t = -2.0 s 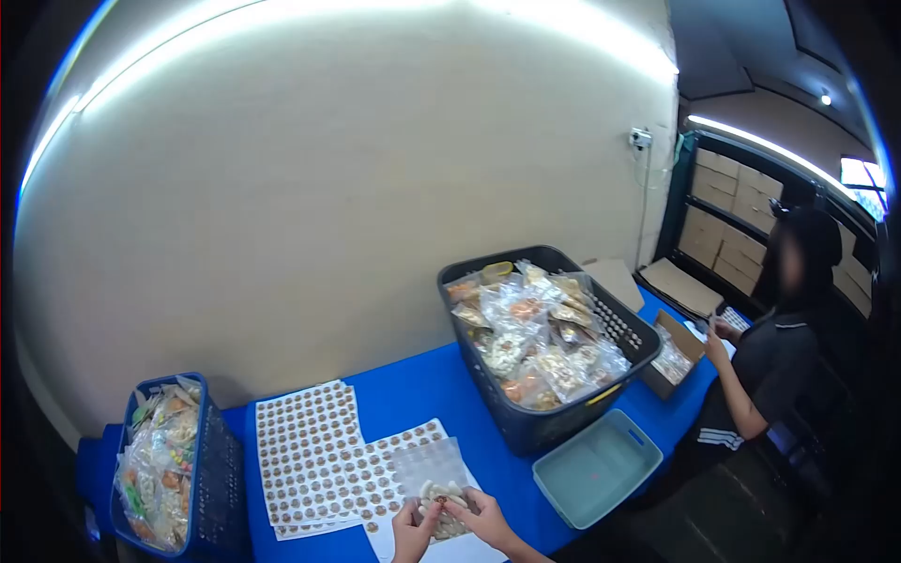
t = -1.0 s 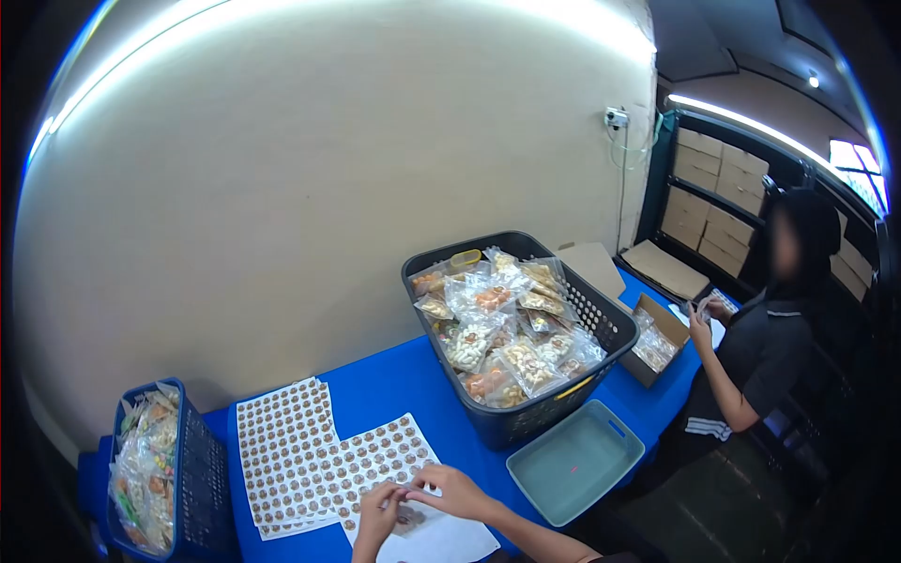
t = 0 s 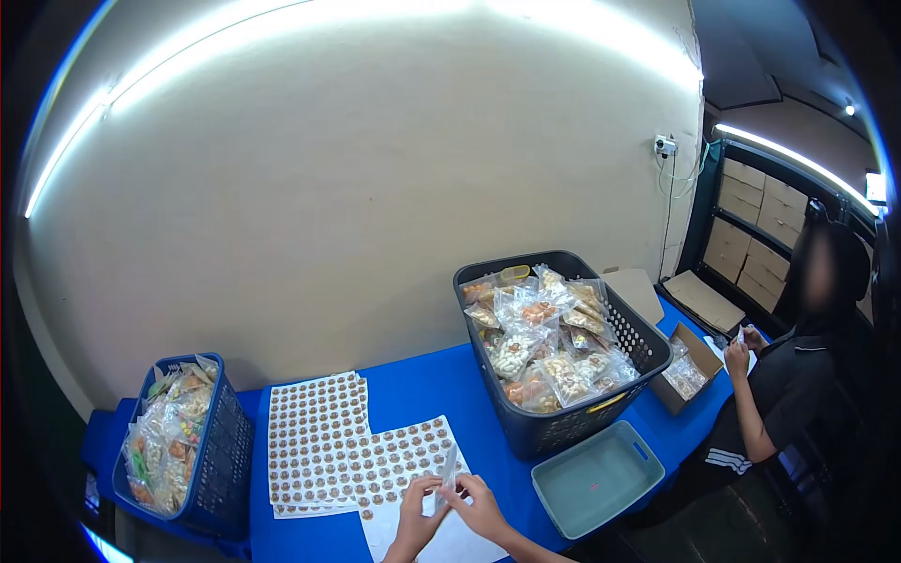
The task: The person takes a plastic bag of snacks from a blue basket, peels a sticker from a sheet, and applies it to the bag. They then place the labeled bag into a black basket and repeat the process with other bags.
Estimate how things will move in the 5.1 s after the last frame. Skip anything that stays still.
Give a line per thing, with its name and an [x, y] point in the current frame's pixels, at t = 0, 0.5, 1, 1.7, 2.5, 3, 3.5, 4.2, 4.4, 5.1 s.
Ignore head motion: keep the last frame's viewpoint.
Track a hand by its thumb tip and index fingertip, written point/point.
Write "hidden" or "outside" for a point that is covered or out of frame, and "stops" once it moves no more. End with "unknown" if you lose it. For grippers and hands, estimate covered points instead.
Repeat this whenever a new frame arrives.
clear bag of white snacks: [446, 481] [394, 511] [334, 510] [427, 487] hidden hidden hidden hidden hidden hidden
clear bag of pale yellow snacks: hidden hidden hidden hidden hidden [154, 476] [163, 472] [266, 531] [267, 528] [233, 511]
left hand: [450, 498]/[441, 487] [378, 487]/[382, 487] [288, 470]/[297, 478] [429, 491]/[431, 482] [348, 516]/[352, 508] [197, 488]/[201, 485] [184, 482]/[165, 471] [263, 527]/[277, 521] [267, 530]/[279, 525] [236, 516]/[245, 510]
right hand: [442, 493]/[446, 490] [411, 516]/[416, 513] [448, 516]/[444, 517] [448, 513]/[448, 517] [502, 425]/[497, 421] [420, 485]/[425, 502] [392, 510]/[394, 525] [362, 530]/[366, 525] [367, 522]/[369, 510] [366, 519]/[368, 514]

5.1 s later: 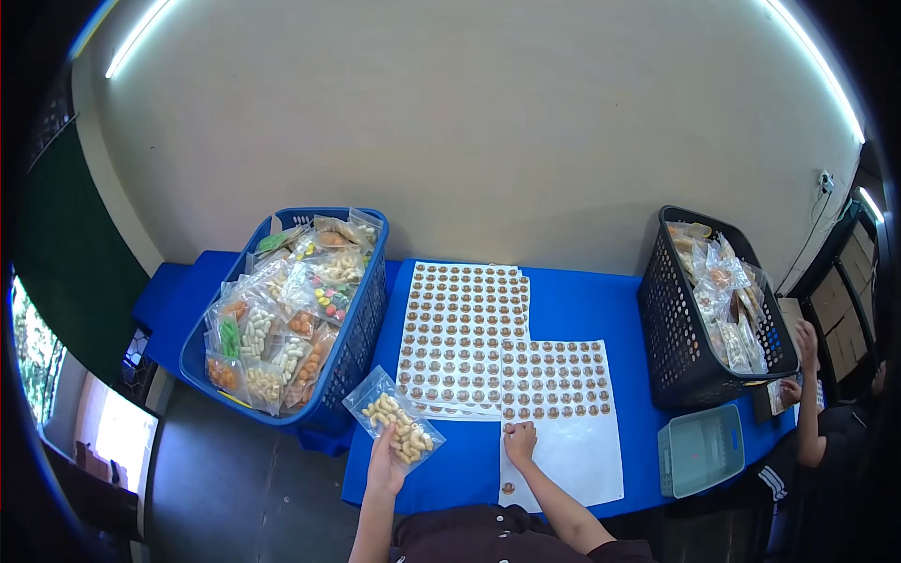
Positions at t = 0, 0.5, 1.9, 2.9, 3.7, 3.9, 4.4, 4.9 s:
clear bag of pale yellow snacks: [394, 421] [419, 422] [403, 427] [475, 423] [482, 425] [478, 422] [488, 424] [491, 422]
round brown sticker: [510, 428] [509, 427] [509, 431] [479, 434] [485, 437] [485, 430] [492, 435] [492, 432]
left hand: [391, 427]/[400, 416] [413, 424]/[426, 416] [398, 430]/[409, 422] [464, 430]/[477, 427] [480, 438]/[483, 424] [477, 434]/[481, 423] [486, 440]/[490, 425] [487, 429]/[488, 424]
right hand: [508, 434]/[512, 429] [509, 433]/[516, 425] [509, 432]/[510, 430] [490, 435]/[497, 421] [497, 436]/[514, 419] [499, 431]/[523, 410] [502, 436]/[519, 413] [500, 427]/[501, 434]

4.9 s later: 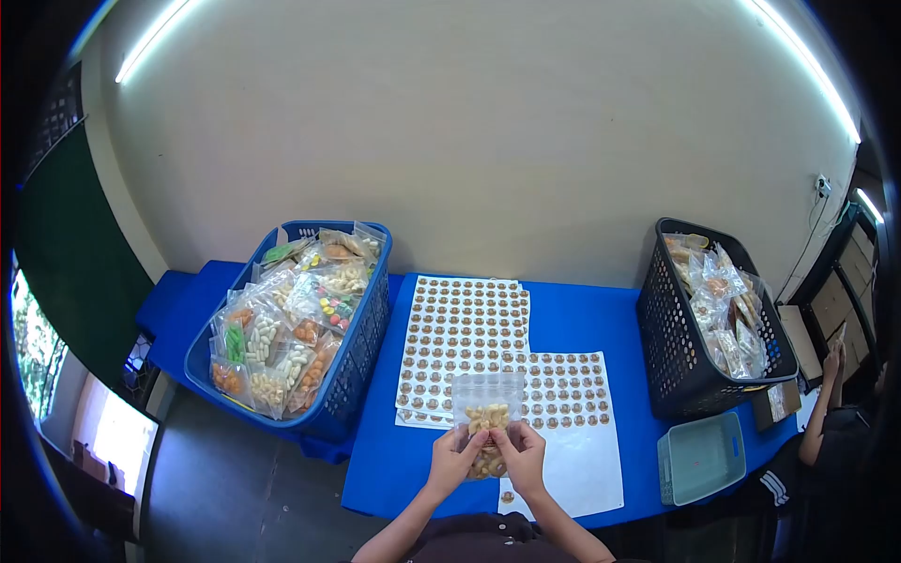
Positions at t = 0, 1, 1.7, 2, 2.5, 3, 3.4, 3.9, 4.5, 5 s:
clear bag of pale yellow snacks: [487, 424] [494, 413] [490, 413] [495, 415] [486, 407] [491, 416] [469, 426] [457, 447] [448, 481] [413, 452]
round brown sticker: [489, 435] [491, 426] [489, 427] [495, 430] [482, 420] [487, 432] [466, 444] [456, 464] [443, 486] [402, 466]
left hand: [484, 432]/[485, 428] [480, 429]/[485, 423] [488, 436]/[486, 426] [489, 439]/[487, 426] [475, 420]/[470, 422] [483, 433]/[477, 430] [464, 439]/[452, 441] [434, 446]/[436, 433] [453, 454]/[452, 451] [414, 427]/[414, 430]
right hand: [497, 430]/[498, 437] [498, 425]/[498, 417] [496, 419]/[494, 423] [500, 423]/[497, 426] [484, 428]/[488, 424] [493, 426]/[502, 441] [468, 450]/[468, 438] [459, 465]/[458, 455] [459, 455]/[464, 450] [451, 452]/[457, 448]

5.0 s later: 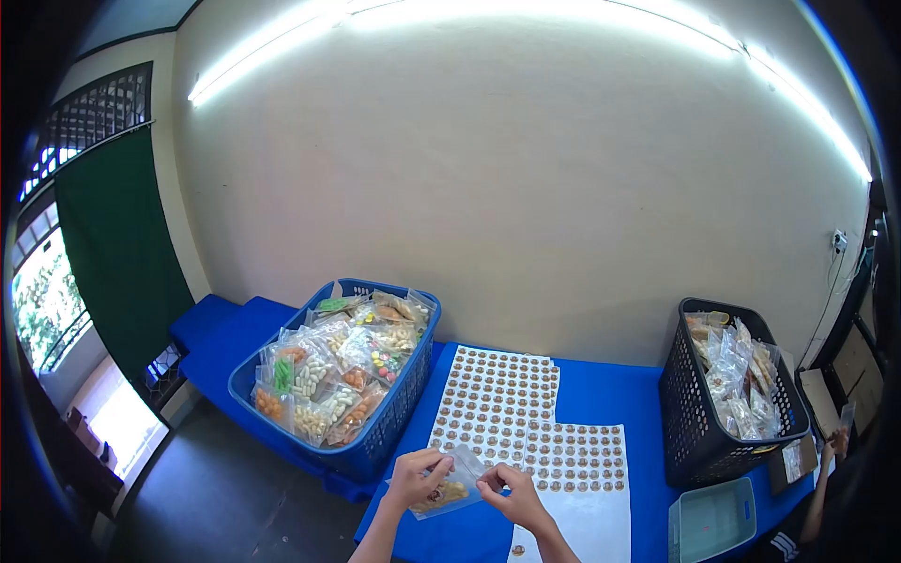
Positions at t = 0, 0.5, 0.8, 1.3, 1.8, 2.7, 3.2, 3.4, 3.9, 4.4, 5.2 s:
clear bag of pale yellow snacks: [446, 483] [460, 482] [482, 466] [478, 497] [452, 492] [551, 483] [672, 487] [676, 486] [685, 458] hidden hidden
left hand: [452, 461]/[450, 466] [461, 456]/[458, 451] [494, 489]/[488, 467] [483, 481]/[483, 480] [455, 468]/[453, 471] [546, 448]/[557, 453] [659, 472]/[673, 479] [687, 485]/[681, 479] [650, 492]/[645, 484] [593, 496]/[577, 484] [322, 409]/[315, 400]
right hand: [480, 486]/[485, 484] [498, 478]/[501, 481] [497, 474]/[497, 477] [489, 485]/[500, 479] [472, 495]/[474, 494] [579, 509]/[575, 524] [683, 515]/[674, 521] [686, 515]/[674, 521] [693, 493]/[685, 495] [659, 492]/[657, 499] [608, 493]/[605, 506]

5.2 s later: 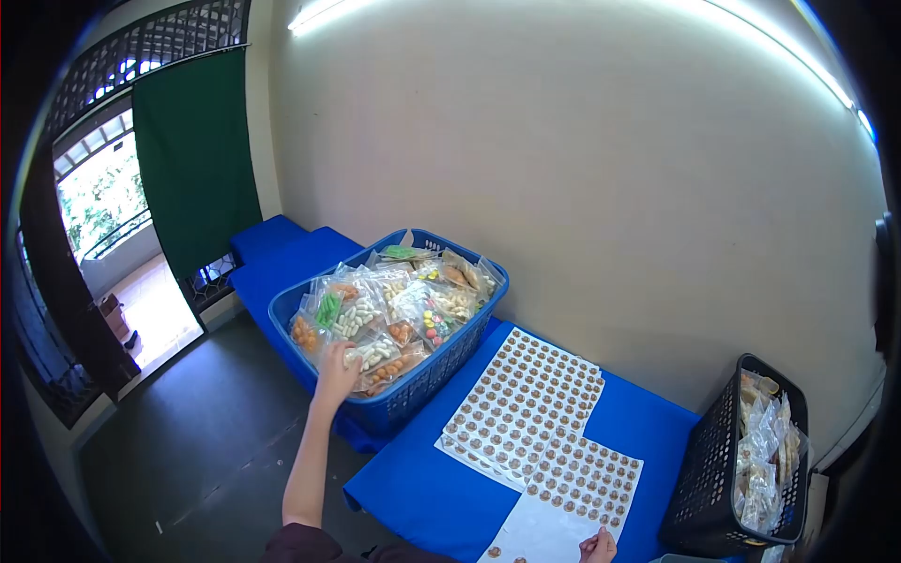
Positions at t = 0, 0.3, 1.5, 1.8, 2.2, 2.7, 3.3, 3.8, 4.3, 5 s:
clear bag of orange snacks: [306, 334] [305, 333] [516, 479] [482, 431] [458, 430] [455, 433] [486, 446] [520, 475] [513, 481] [572, 489]
round brown sticker: hidden hidden hidden hidden [559, 499] [541, 491] [540, 474] [507, 486] [501, 491] [550, 500]
left hand: [355, 356]/[350, 345] [343, 353]/[334, 345] [499, 499]/[506, 487] [470, 448]/[478, 445] [437, 443]/[447, 439] [438, 449]/[443, 446] [468, 457]/[476, 457] [495, 482]/[504, 478] [493, 495]/[499, 487] [543, 506]/[547, 494]
right hand: [604, 531]/[596, 543] [582, 527]/[572, 539] [496, 511]/[494, 496] [499, 508]/[499, 501] [543, 509]/[544, 507] [529, 496]/[537, 490] [546, 480]/[546, 477] [518, 492]/[538, 476] [511, 496]/[528, 483] [560, 503]/[578, 492]

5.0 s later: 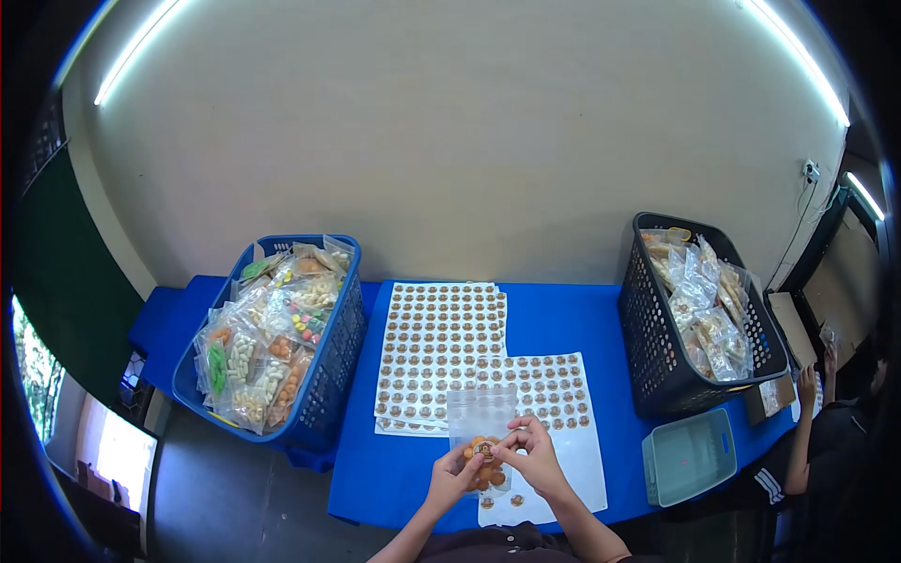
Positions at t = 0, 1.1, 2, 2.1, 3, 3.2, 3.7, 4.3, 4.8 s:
clear bag of orange snacks: [483, 442] [580, 431] [659, 440] [663, 439] [640, 420] [639, 413] [632, 408] [626, 416] [631, 416]
round brown sticker: [484, 449] [583, 439] [661, 448] [665, 448] [643, 423] [643, 421] [634, 417] [627, 427] [634, 425]
left hand: [481, 457]/[482, 442] [571, 436]/[571, 443] [657, 455]/[649, 455] [660, 455]/[654, 454] [636, 427]/[629, 425] [638, 416]/[635, 420] [627, 413]/[625, 416] [622, 424]/[618, 423] [629, 425]/[626, 422]
right hand: [494, 449]/[508, 429] [589, 448]/[588, 437] [663, 450]/[664, 442] [671, 449]/[671, 442] [654, 417]/[650, 418] [648, 410]/[644, 413] [643, 409]/[640, 408] [637, 418]/[631, 416] [645, 423]/[639, 416]

